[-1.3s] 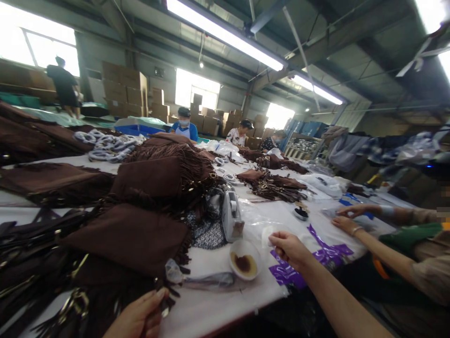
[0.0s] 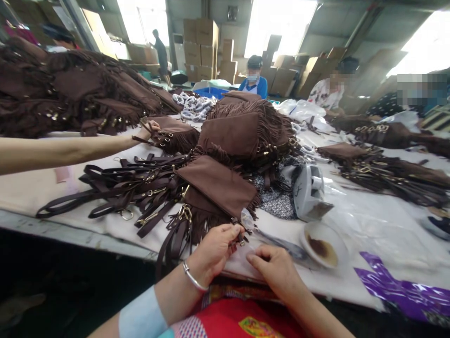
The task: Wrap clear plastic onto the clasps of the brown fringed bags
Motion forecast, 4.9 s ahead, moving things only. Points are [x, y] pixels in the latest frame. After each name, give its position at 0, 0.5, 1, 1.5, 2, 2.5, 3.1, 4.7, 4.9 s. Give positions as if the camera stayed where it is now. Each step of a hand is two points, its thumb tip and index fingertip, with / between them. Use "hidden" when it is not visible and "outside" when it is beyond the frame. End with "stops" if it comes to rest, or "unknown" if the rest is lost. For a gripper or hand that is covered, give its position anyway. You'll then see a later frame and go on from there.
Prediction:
small clear plastic piece: [244, 263] [248, 264] [242, 260] [233, 252] [228, 236] [224, 226] [224, 231] stops
left hand: [244, 228]/[245, 232] [244, 228]/[243, 234] [239, 229]/[242, 240] [228, 240]/[227, 246] [228, 227]/[228, 234] [231, 233]/[229, 236] [228, 233]/[227, 243] [235, 231]/[229, 244] [234, 231]/[228, 243]
right hand: [250, 257]/[251, 267] [249, 257]/[255, 270] [240, 241]/[246, 254] [237, 235]/[243, 249] [232, 228]/[231, 236] [246, 236]/[238, 233] [230, 230]/[230, 235] [328, 193]/[327, 202] unknown

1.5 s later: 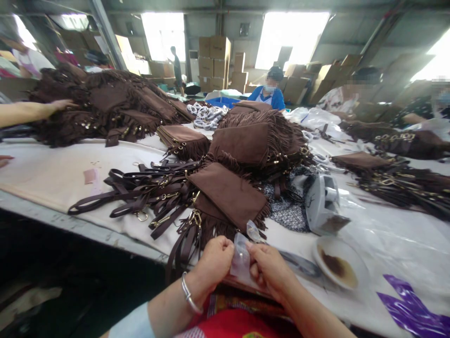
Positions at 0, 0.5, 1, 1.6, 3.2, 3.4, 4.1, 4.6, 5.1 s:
small clear plastic piece: [241, 260] [236, 244] [232, 233] [233, 238] [237, 239] [235, 239] [236, 243] stops
strip of clear tape: hidden hidden hidden hidden [341, 206] [341, 211] [342, 231] [235, 245] hidden
left hand: [236, 248]/[235, 253] [236, 234]/[236, 242] [239, 240]/[237, 244] [236, 240]/[235, 250] [243, 239]/[237, 252] [243, 239]/[236, 250] [238, 244]/[235, 257] [234, 248]/[235, 257] [232, 250]/[235, 257]
right hand: [246, 243]/[251, 258] [240, 235]/[239, 243] [255, 245]/[246, 240] [238, 237]/[239, 242] [343, 205]/[342, 214] unknown

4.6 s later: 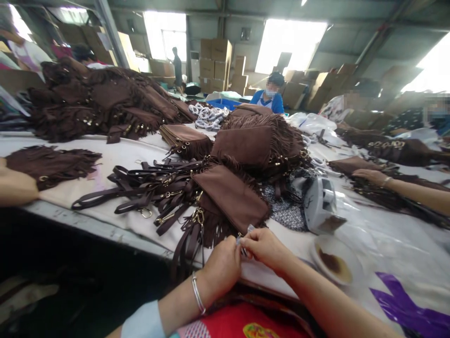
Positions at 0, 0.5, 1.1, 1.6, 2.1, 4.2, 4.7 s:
brown fringed bag: [212, 216] [212, 216] [212, 216] [212, 216] [212, 216] [230, 199] [231, 197]
left hand: [238, 245]/[239, 253] [236, 246]/[238, 253] [242, 239]/[240, 253] [240, 246]/[239, 262] [241, 243]/[240, 256] [228, 179]/[226, 179] [228, 182]/[226, 183]
right hand: [243, 242]/[247, 254] [240, 241]/[246, 252] [245, 248]/[239, 255] [242, 244]/[243, 256] [242, 237]/[235, 236] unknown

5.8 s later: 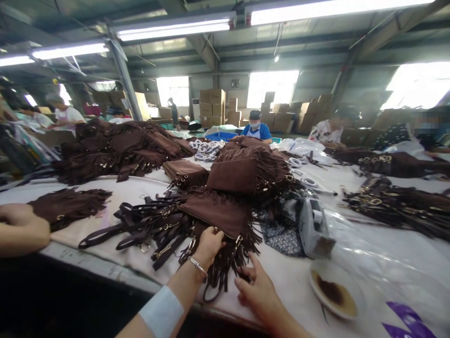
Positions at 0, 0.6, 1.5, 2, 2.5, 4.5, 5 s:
left hand: [227, 231]/[225, 232] [246, 257]/[247, 269] unknown
right hand: [240, 278]/[249, 253] [251, 293]/[248, 292] [391, 272]/[387, 284] [376, 261]/[377, 266] [383, 258]/[381, 260] [287, 201]/[289, 198] [290, 202]/[292, 198]

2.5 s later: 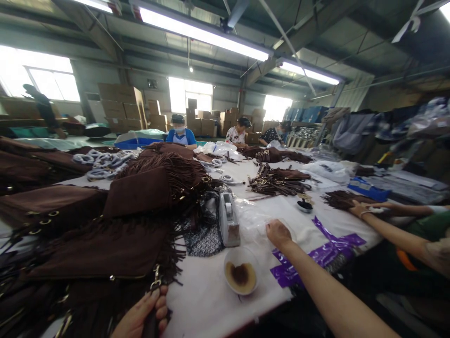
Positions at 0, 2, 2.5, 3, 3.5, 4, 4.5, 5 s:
brown fringed bag: hidden hidden hidden hidden [96, 268] [97, 267] [87, 276] [95, 276]
long clear plastic sleeve: hidden hidden hidden [205, 207] [170, 293] [166, 316] outside outside
right hand: [268, 225]/[268, 226] [206, 205]/[208, 201] [209, 204]/[210, 200] [208, 200]/[209, 201] [171, 304]/[181, 304] [163, 288]/[171, 303] outside outside

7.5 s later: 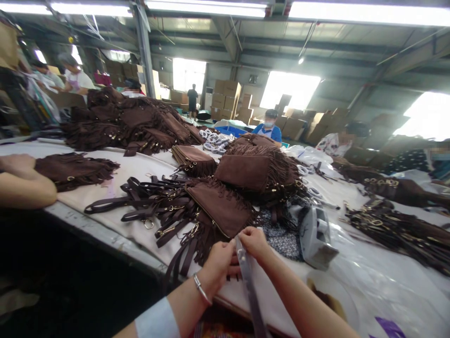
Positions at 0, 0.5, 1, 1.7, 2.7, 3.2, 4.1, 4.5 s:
long clear plastic sleeve: [250, 286] [263, 284] [256, 285] [255, 305] [232, 294] [232, 270] [217, 301] [212, 308]
left hand: [238, 238]/[239, 247] [241, 243]/[239, 248] [239, 241]/[238, 245] [247, 268]/[246, 279] [243, 261]/[242, 270] [237, 278]/[232, 285] unknown
right hand: [240, 235]/[240, 239] [241, 232]/[240, 230] [248, 247]/[247, 248] [241, 267]/[243, 264] [235, 249]/[232, 256] [236, 232]/[238, 234] [238, 238]/[242, 240] [244, 255]/[236, 248]

